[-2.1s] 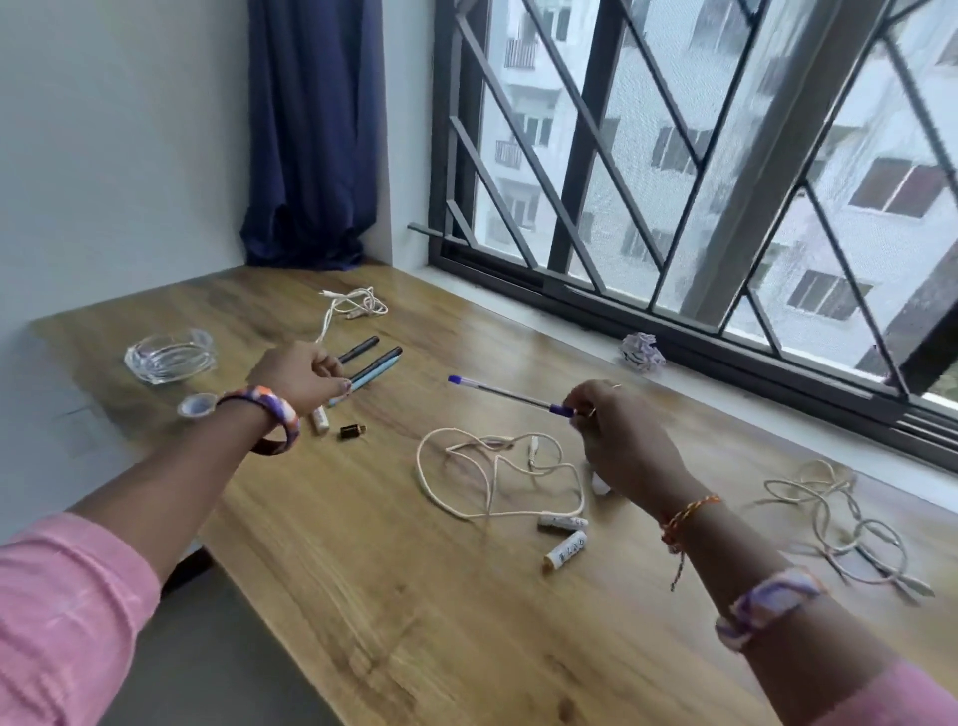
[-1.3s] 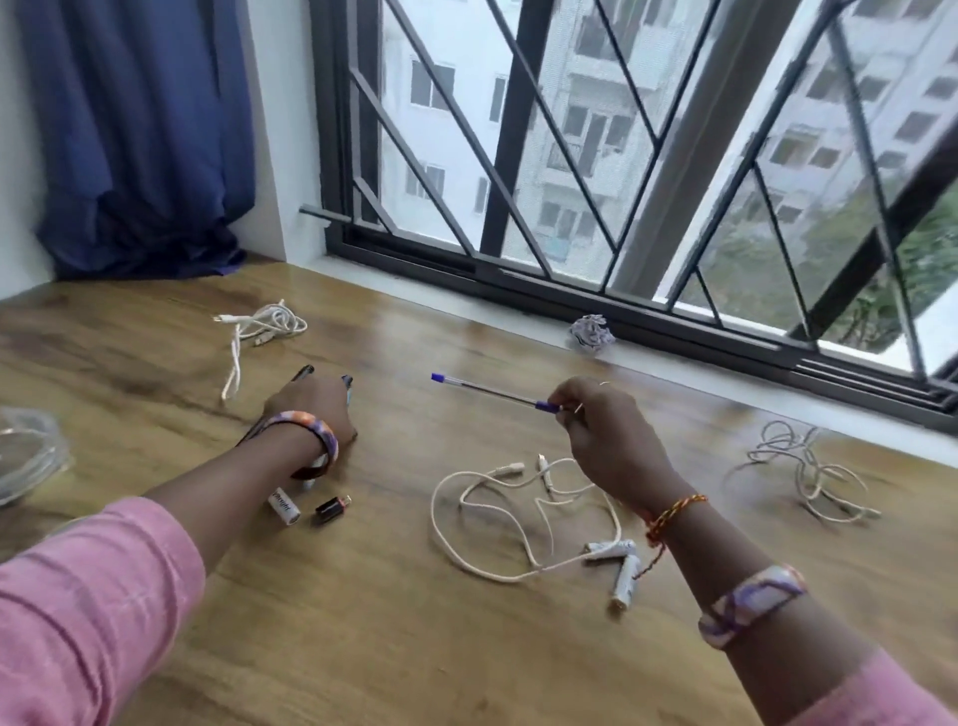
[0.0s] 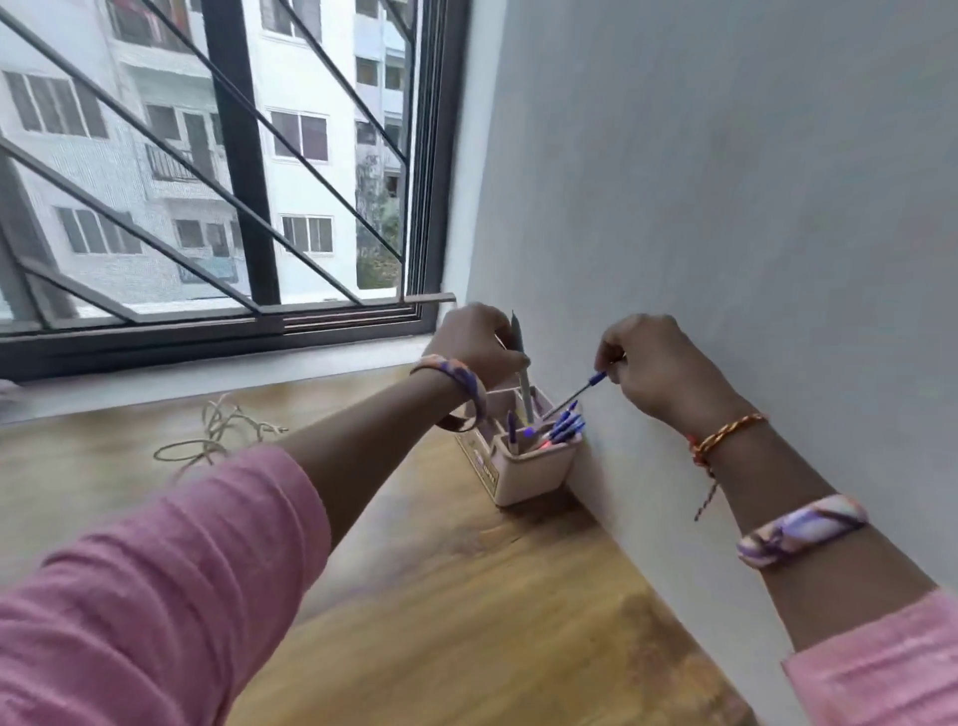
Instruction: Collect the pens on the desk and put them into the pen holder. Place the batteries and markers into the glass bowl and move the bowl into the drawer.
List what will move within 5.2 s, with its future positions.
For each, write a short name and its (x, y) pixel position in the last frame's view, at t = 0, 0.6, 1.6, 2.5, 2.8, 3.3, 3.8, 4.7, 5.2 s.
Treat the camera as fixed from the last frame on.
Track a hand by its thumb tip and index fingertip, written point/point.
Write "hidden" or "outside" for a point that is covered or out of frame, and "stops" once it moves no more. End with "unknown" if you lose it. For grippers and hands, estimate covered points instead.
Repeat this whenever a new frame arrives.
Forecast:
light blue pen: (522, 374) (544, 437) (544, 437) (544, 437) (544, 437) (544, 437) (544, 437) hidden hidden
black marker: outside outside outside outside outside (446, 331) (478, 369) hidden hidden
black marker: outside outside outside outside outside (523, 334) (507, 362) hidden hidden
left hand: (521, 361)/(519, 357) (415, 378)/(410, 376) unknown
right hand: (626, 359)/(598, 366) (556, 387)/(541, 379) outside outside outside (541, 327)/(533, 314) (511, 346)/(502, 334) outside outside

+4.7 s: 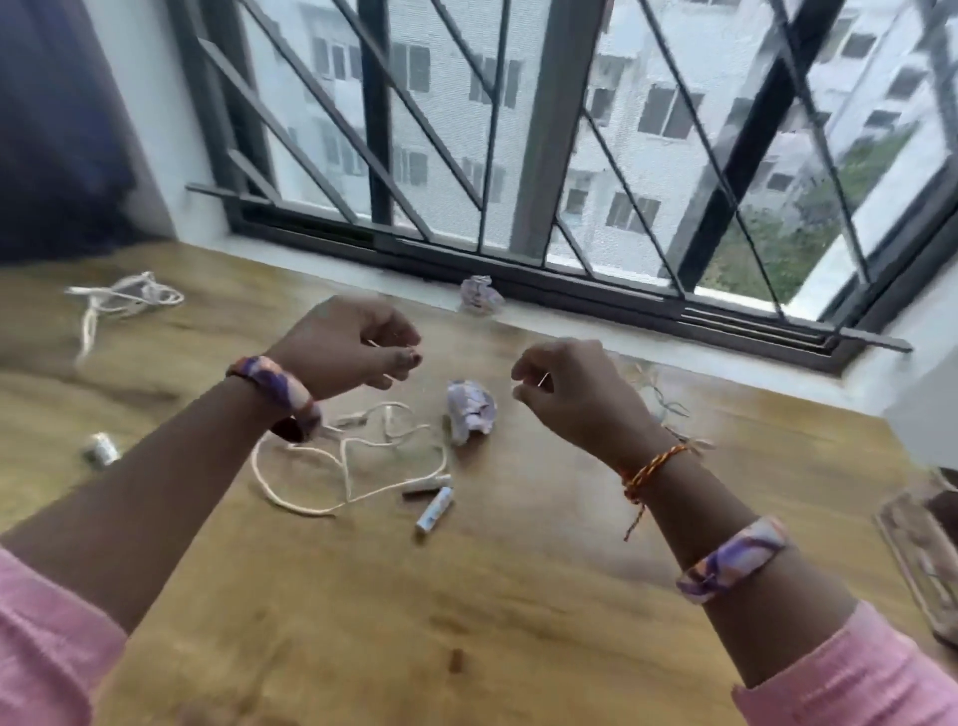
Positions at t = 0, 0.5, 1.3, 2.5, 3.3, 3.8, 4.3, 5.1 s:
clear glass bowl: outside outside outside (50, 413) (98, 429) (75, 436) (84, 431) (84, 431)
white battery: (102, 449) (102, 449) (102, 449) (186, 447) (114, 434) (123, 430) (132, 426) (132, 426)
white battery: (427, 485) (427, 485) (427, 485) (427, 485) (427, 485) (427, 485) (419, 485) (239, 427)
white battery: (434, 510) (434, 510) (434, 510) (434, 510) (434, 510) (434, 510) (431, 504) (418, 466)
left hand: (412, 359)/(417, 348) (128, 440)/(126, 430) outside (25, 427)/(41, 414) (31, 457)/(61, 401) (61, 406)/(92, 373) (363, 476)/(394, 458) (366, 444)/(379, 431)
right hand: (521, 386)/(513, 379) (266, 448)/(257, 434) (165, 547)/(164, 536) (139, 467)/(137, 454) (56, 446)/(71, 436) (115, 433)/(114, 432) (392, 517)/(442, 485) (418, 484)/(414, 470)

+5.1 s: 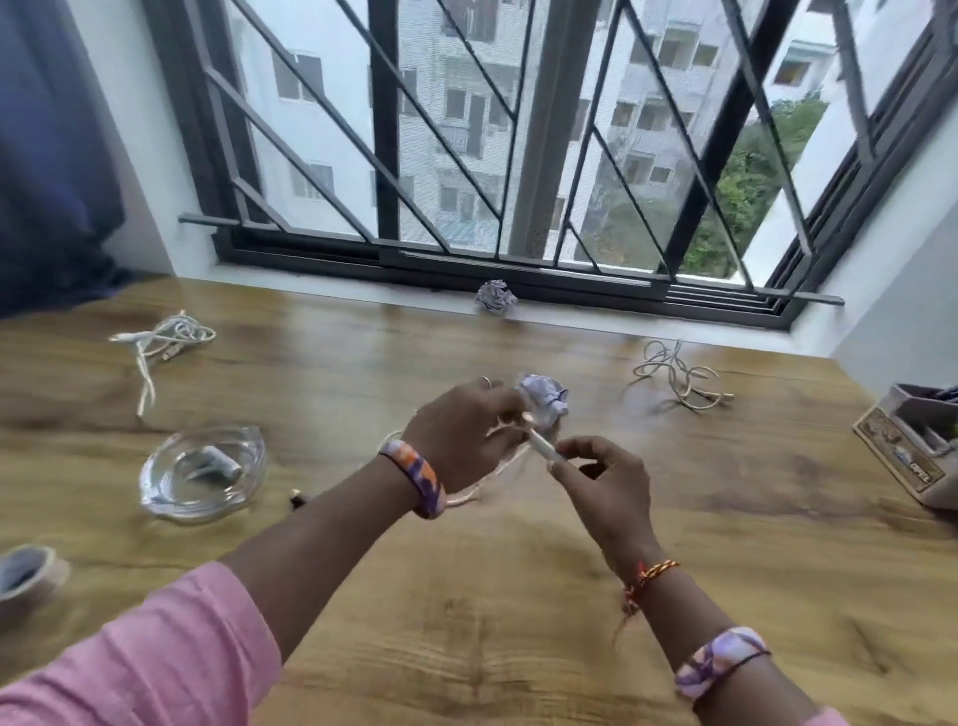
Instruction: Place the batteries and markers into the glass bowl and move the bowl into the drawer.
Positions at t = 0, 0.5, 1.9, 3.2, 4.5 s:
white battery: (348, 445) (227, 429) hidden hidden (244, 453)
white battery: (545, 448) (231, 452) hidden hidden hidden
wooden drawer: (142, 695) (142, 695) (142, 695) (142, 695) (53, 634)
left hand: (529, 429)/(526, 419) (179, 418)/(171, 418) (201, 437)/(221, 429) outside/(224, 706) (16, 717)/(112, 688)
right hand: (549, 463)/(550, 449) (247, 462)/(243, 453) (216, 471)/(206, 471) outside/(369, 689) outside

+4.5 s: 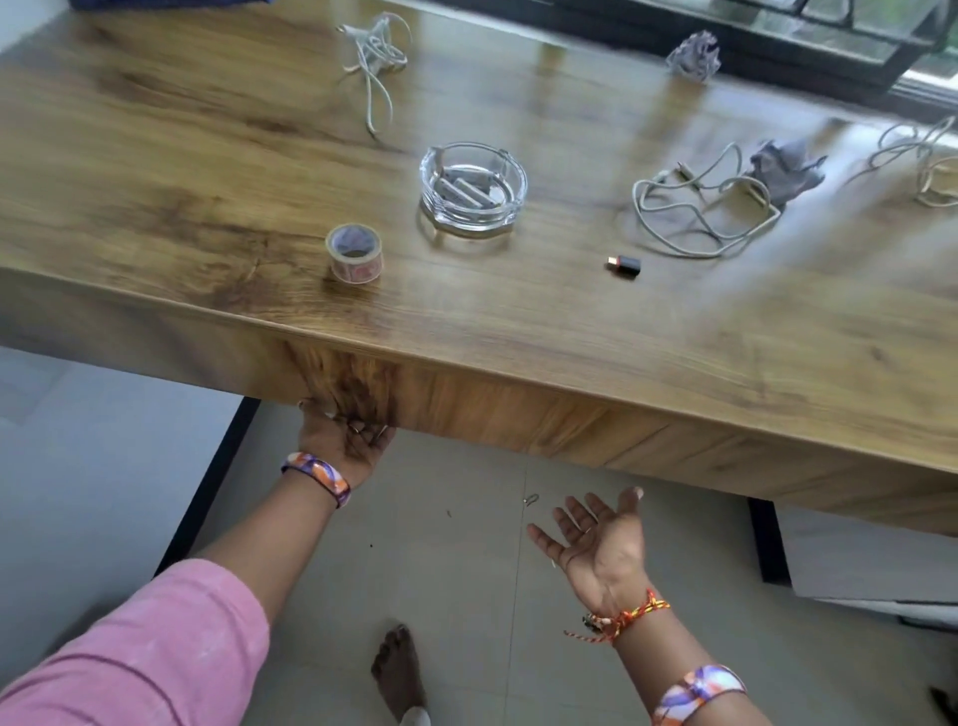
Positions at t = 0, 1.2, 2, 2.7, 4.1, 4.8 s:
clear glass bowl: (473, 189) (473, 189) (473, 189) (473, 189) (516, 224) outside
wooden drawer: (262, 359) (244, 438) (154, 581) (142, 578) (142, 578) (231, 642)
left hand: (317, 388)/(370, 385) (420, 680)/(402, 646) outside outside (460, 244)/(469, 257) outside
right hand: (628, 485)/(578, 490) outside/(560, 720) outside outside (522, 189)/(533, 221) (477, 667)/(457, 697)

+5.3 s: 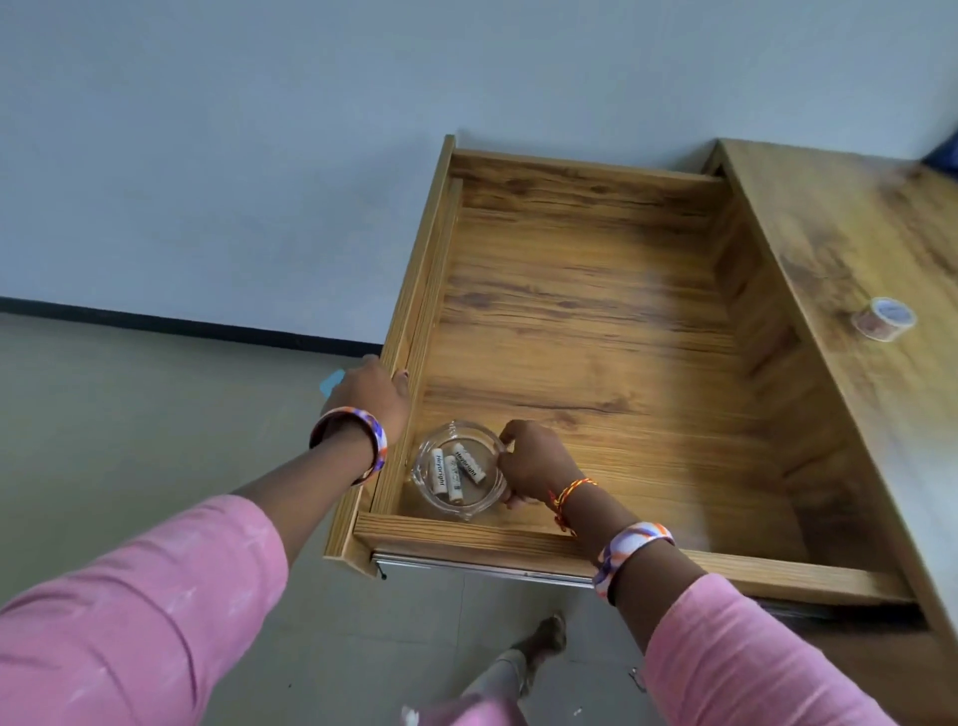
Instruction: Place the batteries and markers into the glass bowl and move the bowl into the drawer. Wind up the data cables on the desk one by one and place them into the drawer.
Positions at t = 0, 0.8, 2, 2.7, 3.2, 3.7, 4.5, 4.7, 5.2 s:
clear glass bowl: (458, 469) (467, 510) hidden hidden hidden hidden hidden hidden hidden
left hand: (397, 366)/(375, 377) (567, 427)/(579, 351) outside unknown
right hand: (514, 456)/(499, 459) (653, 412)/(631, 408) outside unknown

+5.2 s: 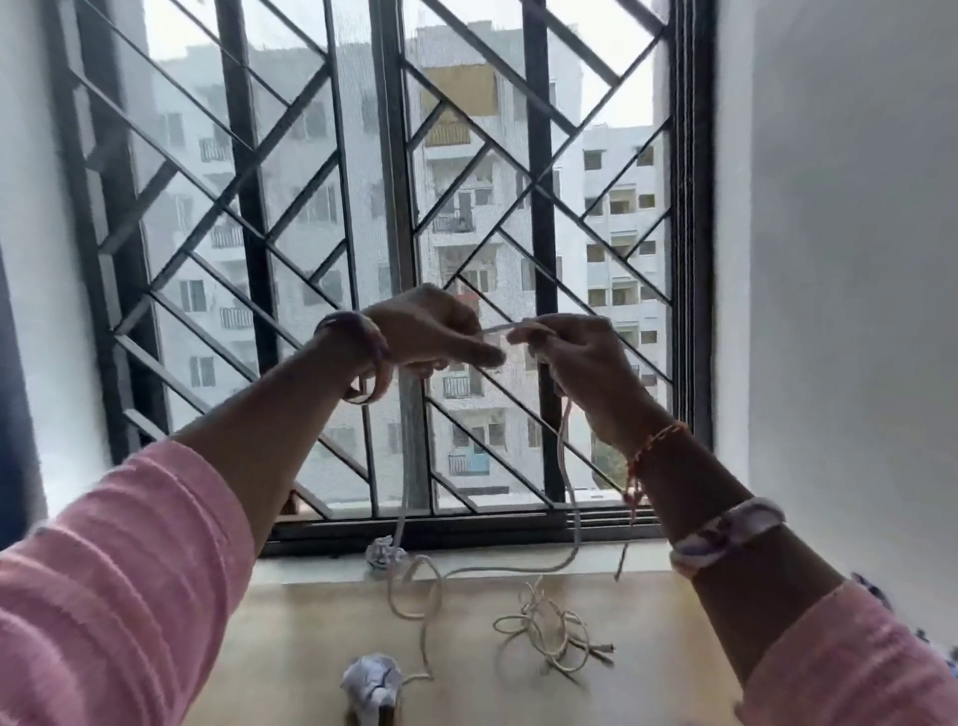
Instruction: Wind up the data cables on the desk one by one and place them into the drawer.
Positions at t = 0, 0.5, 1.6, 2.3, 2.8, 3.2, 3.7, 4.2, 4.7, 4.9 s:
white data cable: (486, 494) (484, 428) (478, 458) (499, 391) (485, 378) (482, 350) (436, 399) (463, 403) (378, 392) (314, 434)
left hand: (504, 355)/(471, 359) (396, 359)/(374, 386) (423, 346)/(414, 378) (461, 400)/(490, 404) (418, 367)/(433, 414) (361, 311)/(414, 311) (353, 321)/(360, 317) (498, 413)/(501, 441) (385, 407)/(374, 426) (339, 411)/(347, 439)
right hand: (526, 327)/(512, 340) (613, 357)/(601, 370) (498, 488)/(501, 475) (499, 397)/(496, 395) (519, 388)/(531, 385) (524, 403)/(548, 439) (505, 460)/(516, 468) (521, 334)/(528, 343) (431, 335)/(477, 362) (369, 341)/(392, 378)

